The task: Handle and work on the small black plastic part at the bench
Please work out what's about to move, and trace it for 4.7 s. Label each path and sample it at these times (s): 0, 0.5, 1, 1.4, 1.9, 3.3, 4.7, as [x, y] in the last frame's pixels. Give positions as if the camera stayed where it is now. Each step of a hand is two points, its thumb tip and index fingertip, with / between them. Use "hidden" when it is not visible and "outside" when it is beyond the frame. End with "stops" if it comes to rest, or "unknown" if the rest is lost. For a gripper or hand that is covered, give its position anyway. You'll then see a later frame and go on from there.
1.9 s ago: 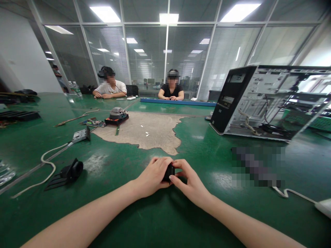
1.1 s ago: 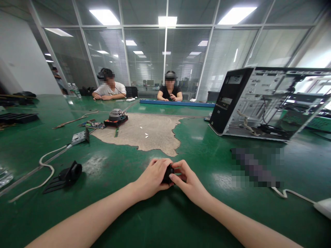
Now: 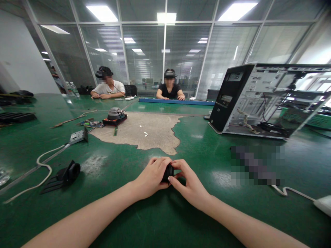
right hand: [171, 177]/[170, 169] [170, 176]/[169, 169] [170, 176]/[170, 167] [171, 176]/[172, 168] [172, 173]/[170, 169] [173, 170]/[176, 166] [170, 173]/[171, 167]

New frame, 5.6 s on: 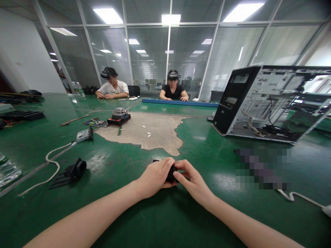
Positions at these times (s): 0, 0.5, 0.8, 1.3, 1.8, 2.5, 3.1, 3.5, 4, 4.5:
right hand: [175, 173]/[175, 170] [174, 175]/[174, 169] [174, 173]/[173, 166] stops

